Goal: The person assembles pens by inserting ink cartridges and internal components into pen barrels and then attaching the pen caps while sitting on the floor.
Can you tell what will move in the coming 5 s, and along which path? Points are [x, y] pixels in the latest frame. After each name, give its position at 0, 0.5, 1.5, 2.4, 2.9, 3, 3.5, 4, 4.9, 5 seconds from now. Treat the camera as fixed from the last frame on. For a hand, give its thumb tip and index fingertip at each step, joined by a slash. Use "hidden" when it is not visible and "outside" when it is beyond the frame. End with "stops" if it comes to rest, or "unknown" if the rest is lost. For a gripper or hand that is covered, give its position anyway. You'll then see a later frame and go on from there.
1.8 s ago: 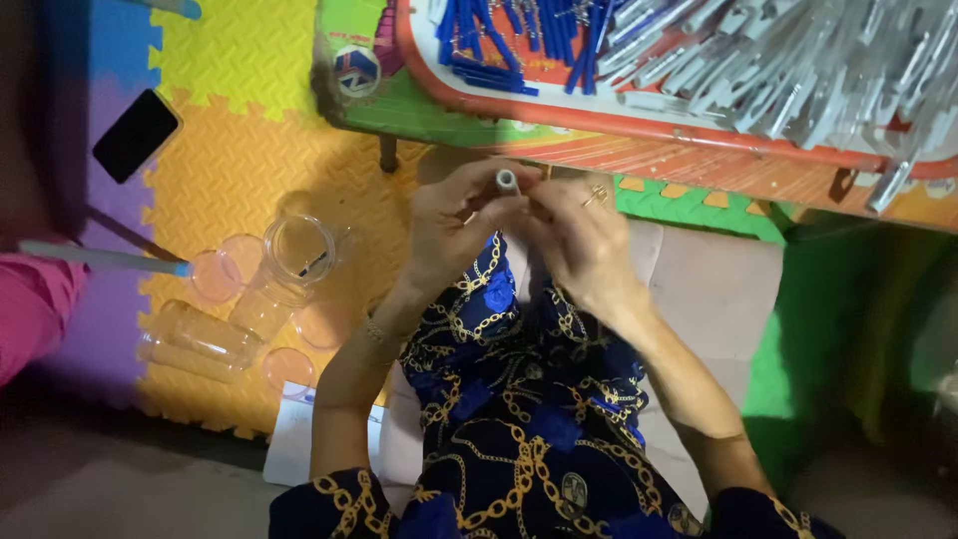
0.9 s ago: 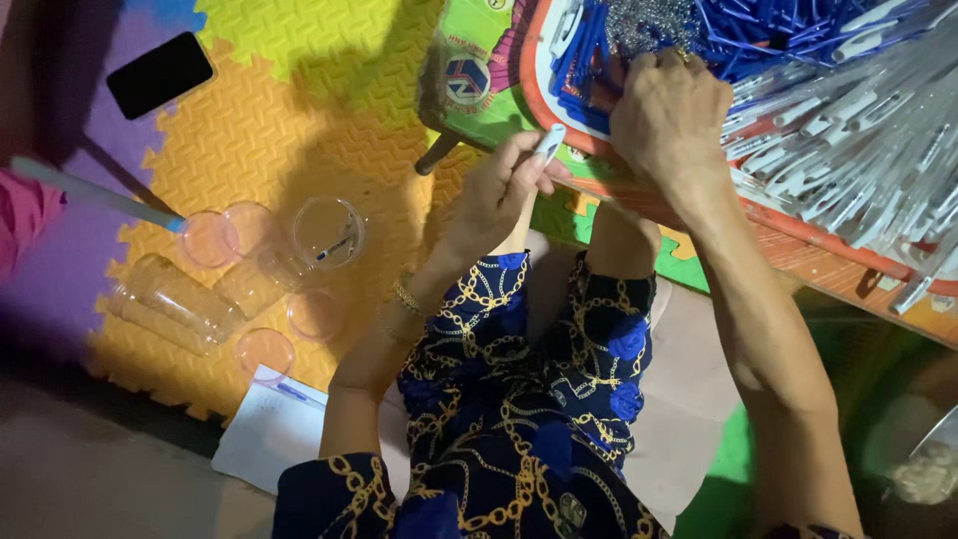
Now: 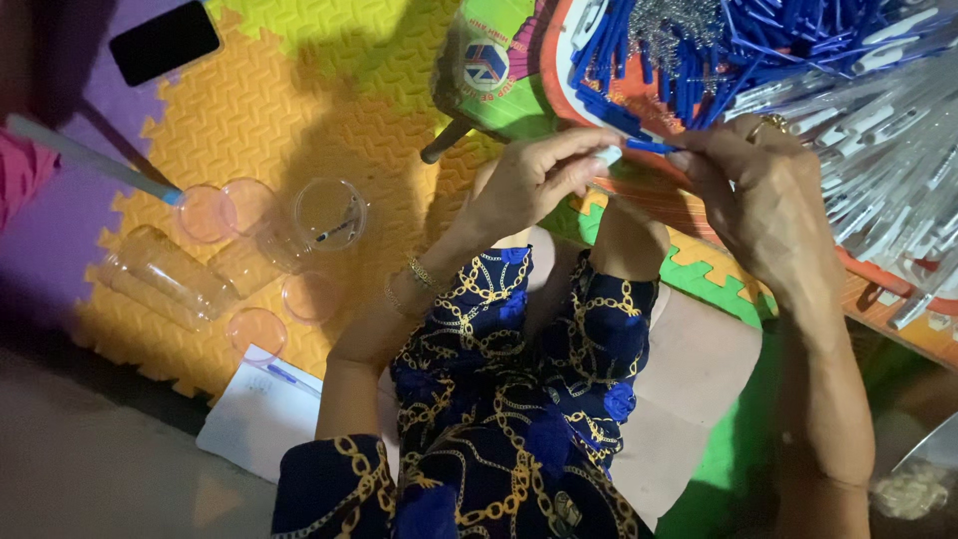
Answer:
clear pen barrel with white clip: [596, 160] [587, 183] [583, 198] [561, 220] [576, 223] [579, 226] [596, 226] [612, 220] [626, 225] [621, 224]
blue pen plunger tube: [651, 147] [641, 182] [679, 196] [666, 215] [658, 226] [656, 228] [682, 202] [702, 202] [713, 208] [701, 206]
left hand: [600, 165]/[620, 142] [596, 182]/[621, 166] [612, 199]/[628, 202] [603, 234]/[621, 212] [613, 244]/[634, 220] [612, 251]/[635, 216] [621, 245]/[657, 197] [632, 241]/[651, 213] [631, 244]/[656, 207] [627, 243]/[648, 203]
right hand: [675, 158]/[671, 135] [663, 202]/[657, 168] [695, 199]/[684, 186] [634, 236]/[620, 218] [662, 232]/[668, 218] [655, 236]/[660, 222] [692, 195]/[716, 185] [716, 189]/[748, 190] [716, 196]/[749, 199] [706, 200]/[732, 201]

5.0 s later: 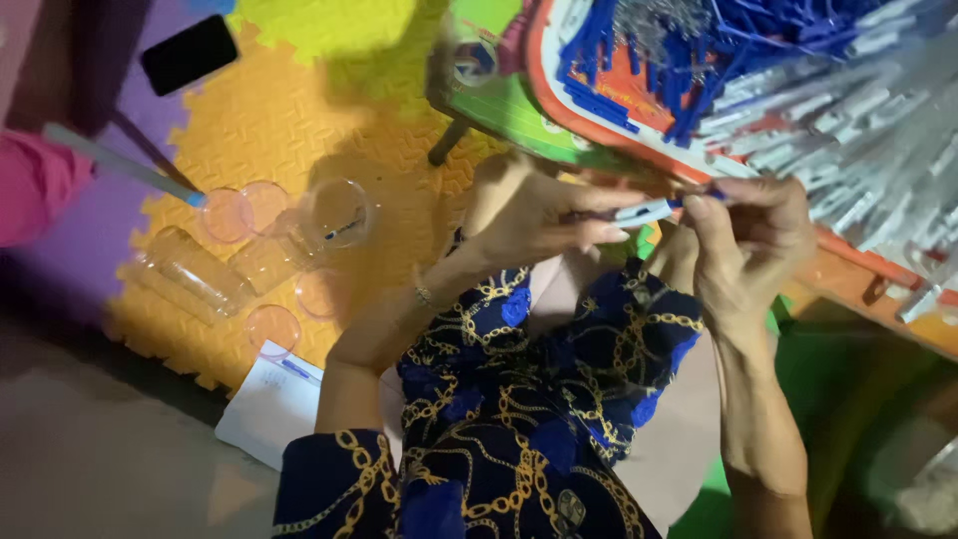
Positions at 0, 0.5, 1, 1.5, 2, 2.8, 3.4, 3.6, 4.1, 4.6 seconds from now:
clear pen barrel with white clip: [614, 217] [628, 215] [629, 220] [626, 222] [625, 227] [615, 230] [632, 243] stops
blue pen plunger tube: [693, 198] [711, 193] [714, 196] [712, 198] [699, 201] [735, 212] [721, 217] [720, 213] [740, 222] [755, 223]
left hand: [619, 235]/[639, 196] [628, 233]/[653, 199] [634, 235]/[657, 207] [629, 230]/[654, 207] [625, 233]/[655, 222] [615, 248]/[640, 213] [625, 244]/[649, 272] [619, 243]/[643, 273] [633, 256]/[673, 220] [628, 254]/[666, 227]
right hand: [698, 191]/[724, 192] [736, 173]/[762, 180] [741, 178]/[765, 182] [732, 182]/[752, 184] [734, 185]/[742, 181] [788, 194]/[805, 195] [745, 197]/[774, 204] [744, 199]/[763, 193] [760, 212]/[792, 202] [811, 204]/[830, 203]

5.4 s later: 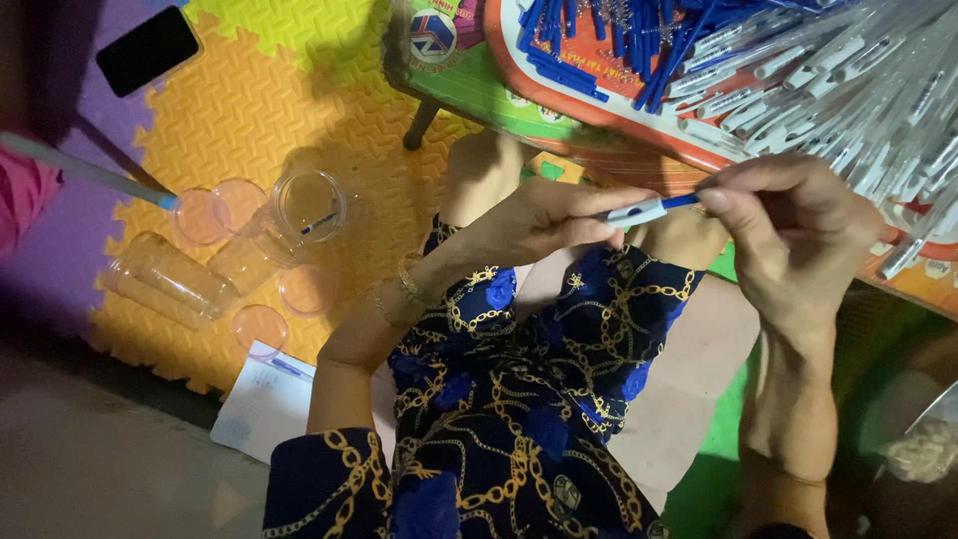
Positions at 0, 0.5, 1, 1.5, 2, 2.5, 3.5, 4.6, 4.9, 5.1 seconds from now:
clear pen barrel with white clip: [609, 219] [626, 193] [641, 187] [644, 172] [490, 153] [447, 182] hidden [331, 186] stops
blue pen plunger tube: [684, 199] [689, 165] [705, 157] [705, 135] [499, 100] hidden hidden hidden hidden hidden
left hand: [604, 230]/[644, 192] [619, 198]/[668, 166] [638, 193]/[685, 160] [644, 181]/[689, 143] [496, 154]/[500, 89] [463, 188]/[446, 139] [392, 89]/[389, 66] [698, 16]/[711, 12] [702, 20]/[717, 20] [705, 22]/[719, 21]
right hand: [707, 183]/[719, 184] [713, 166]/[703, 162] [718, 145]/[717, 142] [729, 130]/[713, 134] [617, 184]/[630, 147] [500, 252]/[500, 249] unknown

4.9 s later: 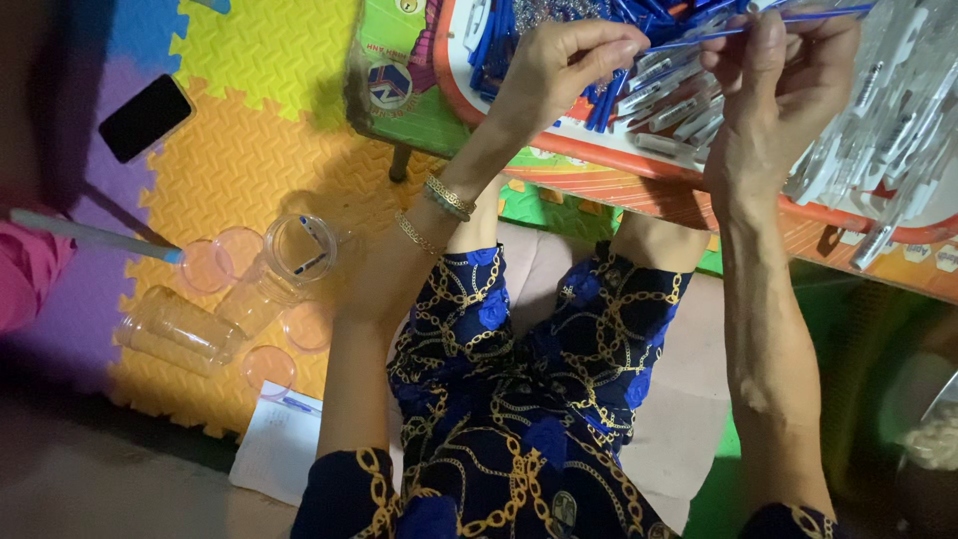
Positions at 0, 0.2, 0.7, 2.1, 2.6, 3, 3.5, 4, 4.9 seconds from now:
thin blue ink refill: [757, 27] [766, 23] [678, 42] hidden hidden hidden hidden hidden hidden
clear pen barrel with white clip: hidden hidden hidden [657, 25] [627, 47] [619, 80] [580, 65] [514, 81] [488, 125]
left hand: [631, 51]/[648, 48] [633, 53]/[650, 49] [655, 91]/[648, 89] outside unknown
right hand: [767, 28]/[772, 28] [786, 16]/[793, 31] [688, 53]/[700, 52] [650, 37]/[659, 18] [611, 65]/[625, 77] [604, 66]/[643, 110] [585, 103]/[603, 78] outside/[652, 9] [582, 87]/[570, 79]

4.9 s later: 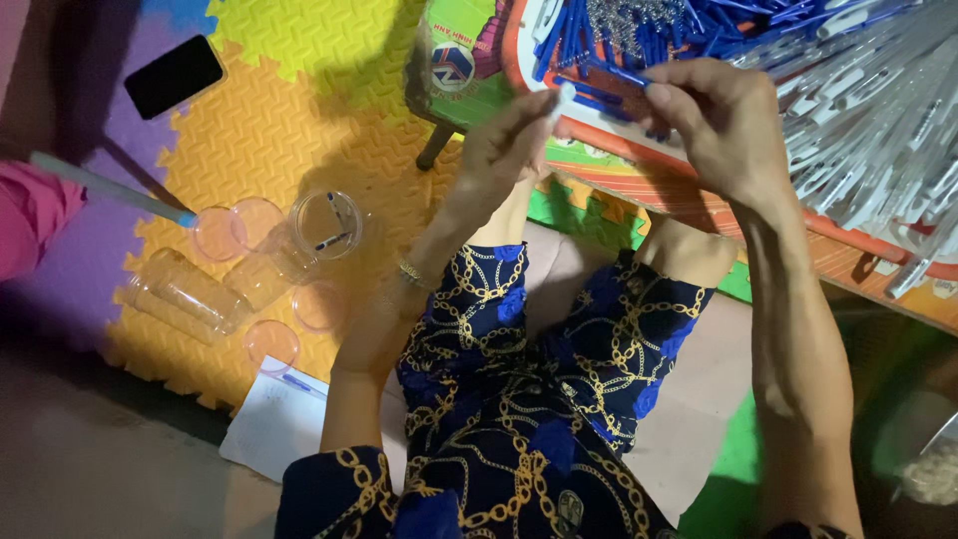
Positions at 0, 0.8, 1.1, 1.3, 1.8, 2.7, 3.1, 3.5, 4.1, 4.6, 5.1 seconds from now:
clear pen barrel with white clip: [551, 115] [581, 124] [586, 132] [598, 157] [609, 172] [635, 174] [644, 167] [642, 159] [643, 170] [635, 172] [639, 186]
blue pen plunger tube: [629, 78] [649, 143] [673, 147] [733, 135] [718, 154] [722, 134] [712, 133] [685, 134] [713, 132] [708, 147] [704, 161]
left hand: [544, 126]/[557, 92] [605, 136]/[609, 142] [615, 144]/[605, 165] [622, 171]/[592, 183] [632, 189]/[642, 144] [639, 184]/[660, 160] [641, 174]/[660, 149] [644, 166]/[659, 150] [632, 172]/[651, 162] [629, 171]/[649, 159] [631, 194]/[650, 174]
right hand: [653, 88]/[640, 80] [639, 151]/[641, 130] [680, 145]/[676, 134] [743, 133]/[743, 123] [720, 155]/[723, 132] [728, 133]/[727, 104] [715, 126]/[740, 116] [693, 145]/[687, 125] [720, 125]/[737, 111] [700, 152]/[697, 132] [721, 146]/[725, 158]

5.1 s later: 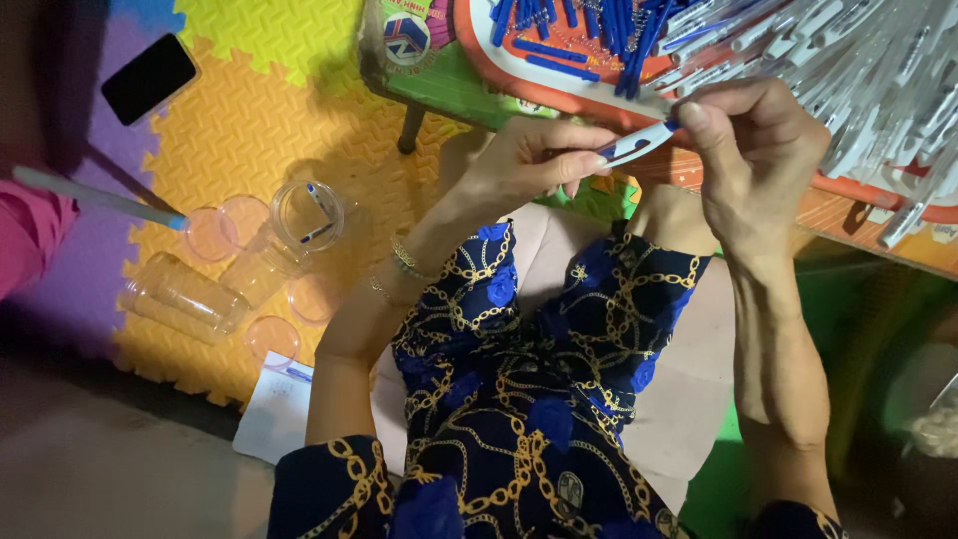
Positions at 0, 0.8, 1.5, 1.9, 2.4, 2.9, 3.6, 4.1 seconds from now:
clear pen barrel with white clip: [609, 153] [601, 146] [602, 149] [604, 153] [605, 157] [591, 164] stops
blue pen plunger tube: [674, 120] [660, 113] hidden hidden [659, 123] [682, 135] [677, 147] [690, 154]
left hand: [601, 161]/[621, 139] [597, 156]/[609, 133] [613, 151]/[620, 137] [602, 149]/[623, 138] [618, 175]/[638, 145] [599, 176]/[613, 145] [597, 172]/[609, 147] [606, 176]/[620, 145]
right hand: [689, 102]/[695, 114] [675, 124]/[664, 104] [678, 83]/[692, 88] [678, 96]/[687, 84] [669, 120]/[669, 106] [738, 111]/[738, 122] [721, 135]/[722, 137] [743, 145]/[743, 161]

